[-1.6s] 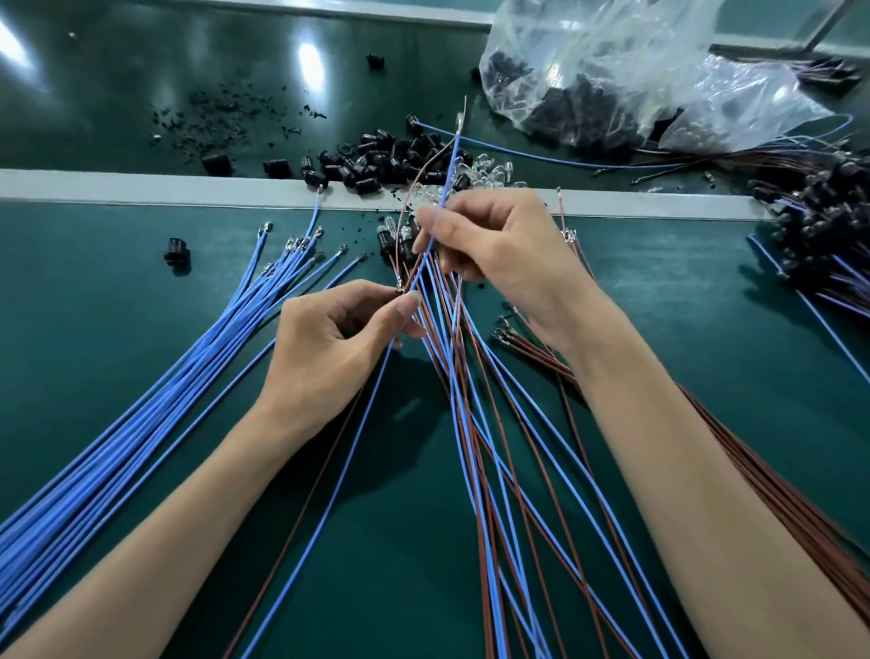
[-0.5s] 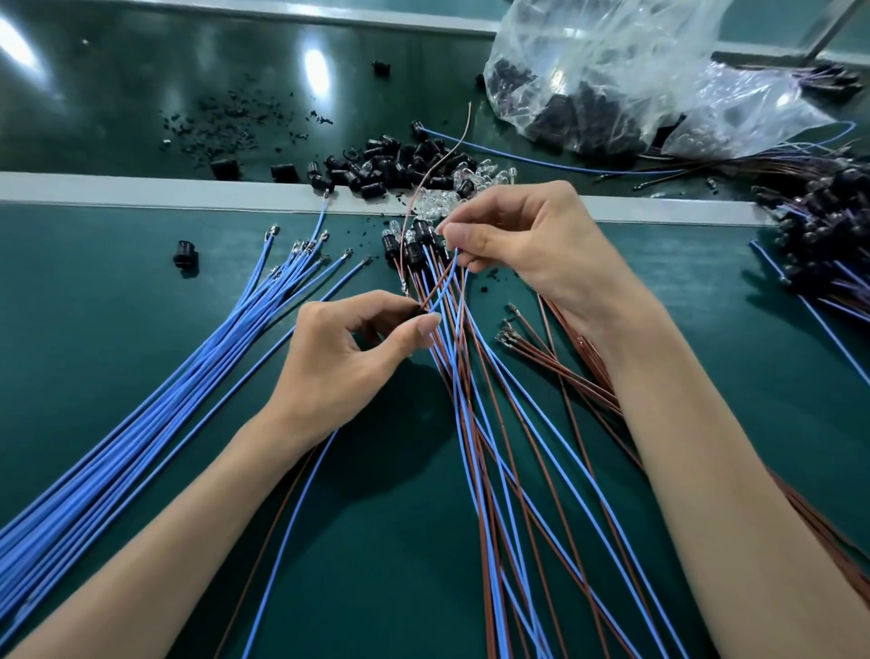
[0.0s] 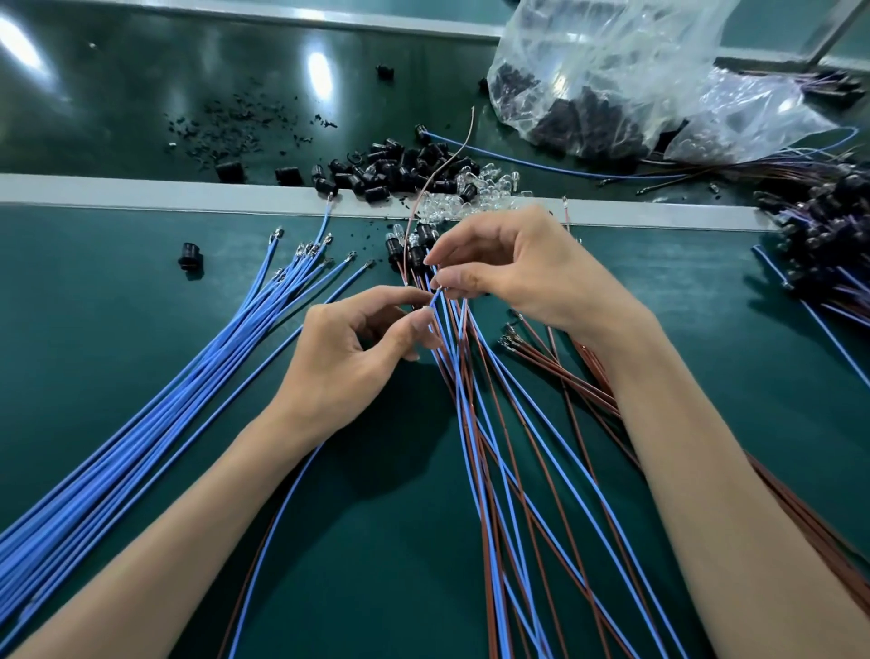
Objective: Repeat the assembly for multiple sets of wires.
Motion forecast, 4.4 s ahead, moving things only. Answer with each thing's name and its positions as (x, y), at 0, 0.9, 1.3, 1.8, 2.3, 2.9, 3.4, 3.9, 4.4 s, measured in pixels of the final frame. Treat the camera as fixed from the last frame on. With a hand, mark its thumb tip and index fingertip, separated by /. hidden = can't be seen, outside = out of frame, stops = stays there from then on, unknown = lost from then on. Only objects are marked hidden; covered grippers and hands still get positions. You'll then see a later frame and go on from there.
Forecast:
blue wire with metal terminal: (299, 478) (306, 463) (307, 459) (306, 460) (309, 467) (314, 464) (315, 457) stops
brown wire with metal terminal: (275, 516) (260, 546) (260, 549) (256, 563) (278, 526) (278, 543) (282, 534) stops
small clear bulb: hidden hidden hidden (461, 197) (404, 273) (410, 288) (417, 280) (411, 288) (409, 295)
curved brown wire: (430, 181) (430, 181) (372, 177) stops
left hand: (432, 314)/(443, 300) (375, 275)/(384, 292) (367, 264)/(378, 285) (388, 281)/(395, 294) (388, 282)/(399, 293) (408, 295)/(408, 305) (407, 292)/(404, 306) (411, 294)/(406, 309) (409, 298)/(403, 320)
right hand: (439, 284)/(428, 269) (381, 277)/(406, 262) (439, 197)/(432, 187) (466, 201)/(460, 191) (407, 285)/(403, 270) (410, 290)/(409, 287) (418, 285)/(415, 265) (417, 295)/(406, 273) (414, 305)/(402, 276)

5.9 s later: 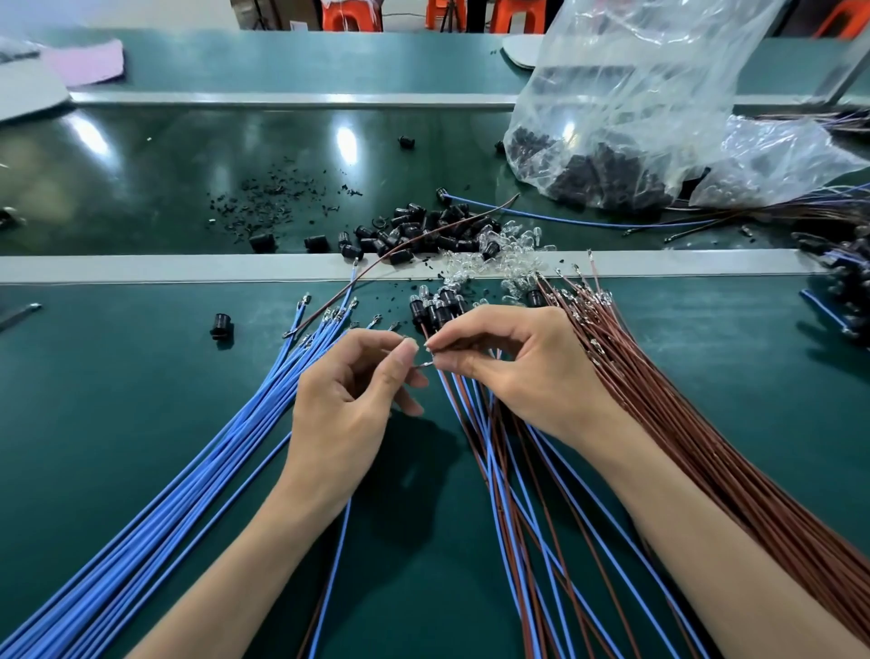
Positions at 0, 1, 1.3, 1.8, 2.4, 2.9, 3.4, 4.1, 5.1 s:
blue wire with metal terminal: (343, 533) (329, 547) (329, 540) (323, 538) (314, 540) (331, 529) (329, 530) (345, 524) (315, 539)
brown wire with metal terminal: (319, 601) hidden hidden hidden hidden (315, 537) (318, 533) (330, 524) (303, 543)
small clear bulb: (432, 356) (435, 373) (439, 372) (438, 375) (438, 385) (441, 369) (440, 385) (435, 379) (434, 368)
left hand: (411, 347)/(417, 351) (418, 366)/(435, 403) (421, 368)/(434, 406) (429, 368)/(437, 408) (430, 379)/(439, 418) (433, 367)/(433, 388) (432, 384)/(429, 405) (423, 383)/(419, 401) (428, 374)/(412, 397)
right hand: (435, 362)/(429, 343) (439, 375)/(424, 356) (434, 382)/(425, 360) (435, 388)/(423, 360) (438, 385)/(427, 366) (432, 377)/(429, 355) (435, 394)/(427, 370) (428, 388)/(422, 360) (428, 378)/(414, 345)

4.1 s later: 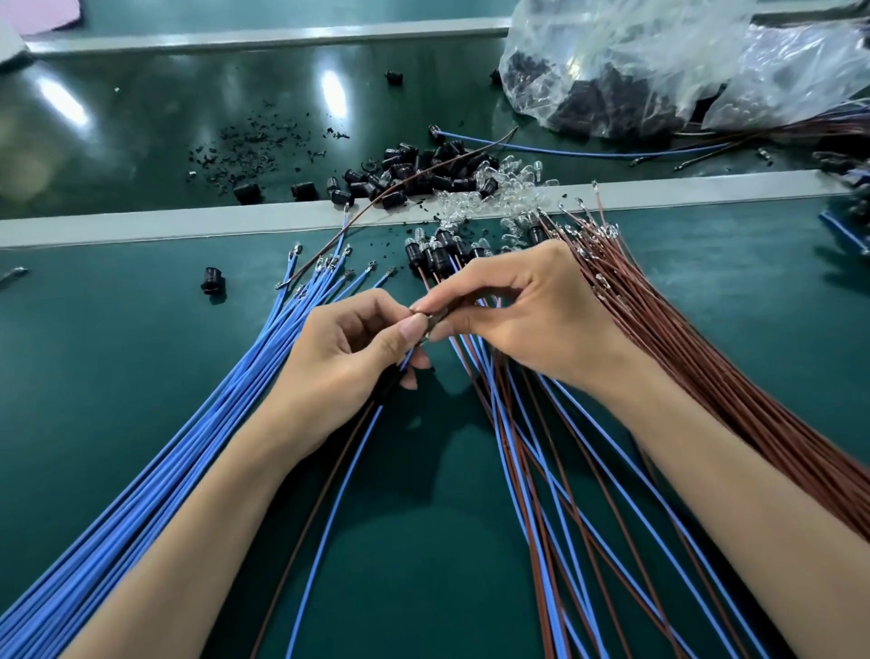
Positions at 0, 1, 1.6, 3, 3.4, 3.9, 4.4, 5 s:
blue wire with metal terminal: (353, 462) (325, 477) (346, 474) (344, 481) (322, 480) (329, 486) (322, 483) (286, 497)
brown wire with metal terminal: (339, 462) (314, 480) (333, 477) (331, 484) (311, 498) (317, 495) (311, 496) (267, 529)
left hand: (424, 320)/(421, 340) (429, 312)/(414, 336) (427, 307)/(434, 321) (430, 310)/(430, 331) (424, 304)/(430, 320) (424, 322)/(422, 337) (420, 305)/(427, 320) (419, 314)/(421, 329)
right hand: (430, 328)/(422, 299) (429, 318)/(413, 284) (437, 315)/(432, 293) (432, 320)/(430, 301) (434, 317)/(431, 299) (428, 314)/(422, 301) (426, 307)/(428, 296) (431, 314)/(430, 286)

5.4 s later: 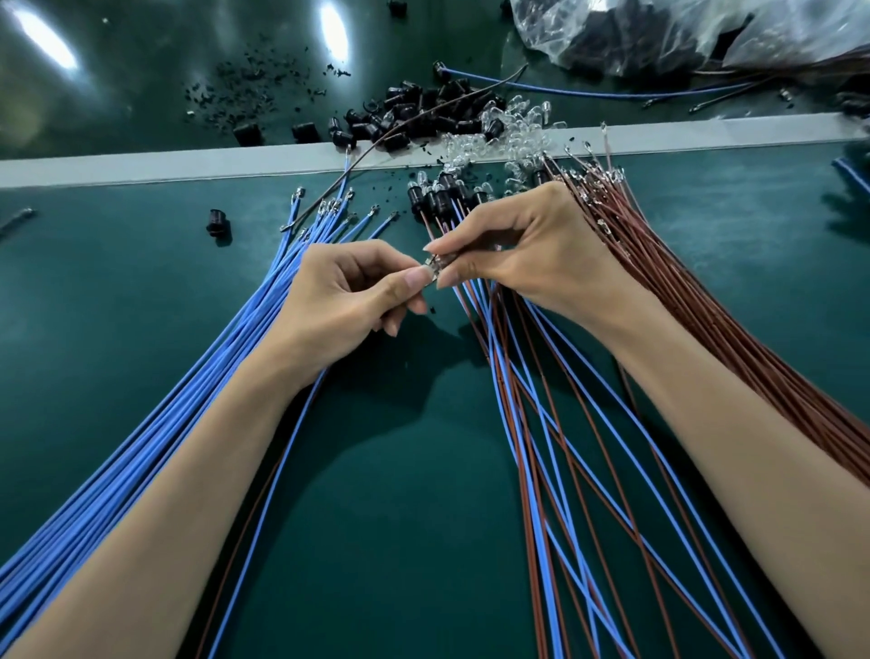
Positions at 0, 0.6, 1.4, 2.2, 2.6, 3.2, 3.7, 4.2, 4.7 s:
blue wire with metal terminal: (295, 431) (316, 420) (336, 409) (352, 414) (352, 424) (350, 426) (349, 439) (344, 435) (336, 421)
brown wire with metal terminal: (277, 462) (302, 434) (321, 414) (333, 417) (332, 425) (333, 427) (331, 442) (325, 438) (319, 421)
black lamp socket: hidden hidden (371, 311) (375, 332) (377, 345) (377, 348) (375, 370) (371, 358) (372, 335)
small clear bulb: (442, 262) (432, 248) (428, 250) (427, 243) (434, 248) (437, 252) (425, 265) (429, 260) (434, 253)
left hand: (430, 267)/(431, 284) (429, 258)/(406, 257) (401, 229)/(403, 231) (405, 236)/(418, 252) (422, 250)/(428, 272) (432, 255)/(433, 279) (425, 276)/(416, 308) (440, 266)/(416, 288) (419, 263)/(431, 272)
right hand: (435, 278)/(426, 231) (429, 255)/(425, 232) (425, 251)/(419, 231) (421, 255)/(418, 228) (424, 253)/(427, 231) (428, 264)/(425, 229) (433, 270)/(411, 238) (420, 263)/(410, 238) (430, 259)/(422, 230)

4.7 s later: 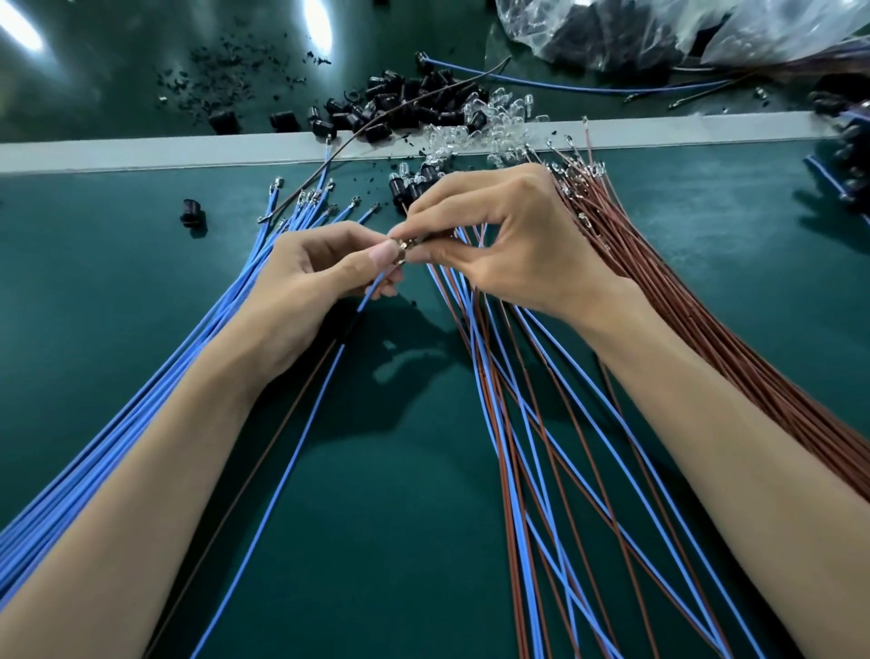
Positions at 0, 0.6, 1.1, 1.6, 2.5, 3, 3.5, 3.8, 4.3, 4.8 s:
blue wire with metal terminal: (311, 413) (314, 380) (289, 404) (302, 414) (292, 430) (275, 428) (496, 348) (571, 362) (571, 362) hidden
brown wire with metal terminal: (291, 413) (300, 396) (283, 414) (292, 429) (285, 434) (260, 453) (501, 355) (557, 376) hidden hidden
black lamp socket: (348, 326) (414, 243) (407, 256) (418, 259) (417, 253) (433, 256) (472, 120) (471, 133) (470, 158) (468, 186)
small clear bulb: (412, 243) (490, 186) (456, 213) (437, 234) (443, 241) hidden hidden hidden hidden hidden
left hand: (396, 253)/(409, 262) (404, 251)/(413, 285) (405, 247)/(392, 302) (400, 253)/(415, 310) (399, 254)/(409, 313) (409, 255)/(395, 315) (452, 319)/(455, 344) (430, 291)/(435, 324) (408, 250)/(415, 243) (388, 233)/(403, 255)
right hand: (408, 249)/(399, 219) (480, 200)/(477, 143) (447, 229)/(440, 175) (433, 250)/(420, 198) (397, 269)/(391, 251) (411, 275)/(422, 268) (471, 124)/(465, 116) (382, 162)/(412, 156) (368, 117)/(378, 111) (462, 242)/(505, 244)

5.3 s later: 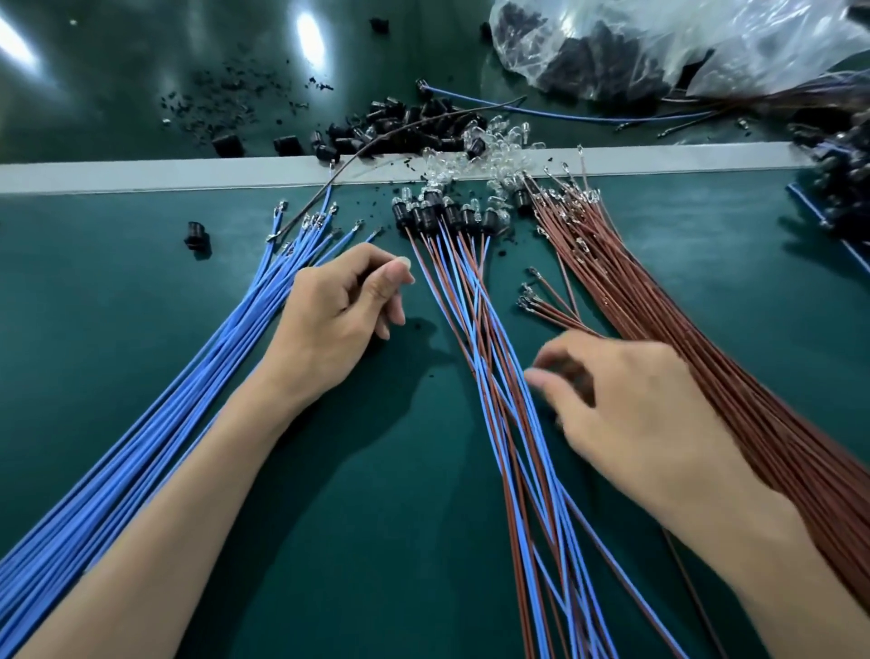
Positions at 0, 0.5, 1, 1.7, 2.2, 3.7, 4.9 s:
black lamp socket: hidden hidden hidden (370, 278) (353, 268) (343, 271) (383, 270)
brown wire with metal terminal: hidden hidden (571, 303) (441, 114) (451, 214) (465, 153) (518, 137)
left hand: (402, 259)/(413, 281) (404, 260)/(412, 286) (406, 261)/(411, 294) (427, 281)/(385, 294) (414, 281)/(371, 281) (401, 267)/(364, 285) (409, 278)/(411, 260)
right hand: (522, 373)/(536, 369) (576, 306)/(599, 317) (564, 303)/(587, 301) (442, 129)/(438, 157) (468, 168)/(461, 165) (398, 227)/(396, 240) (384, 213)/(382, 219)

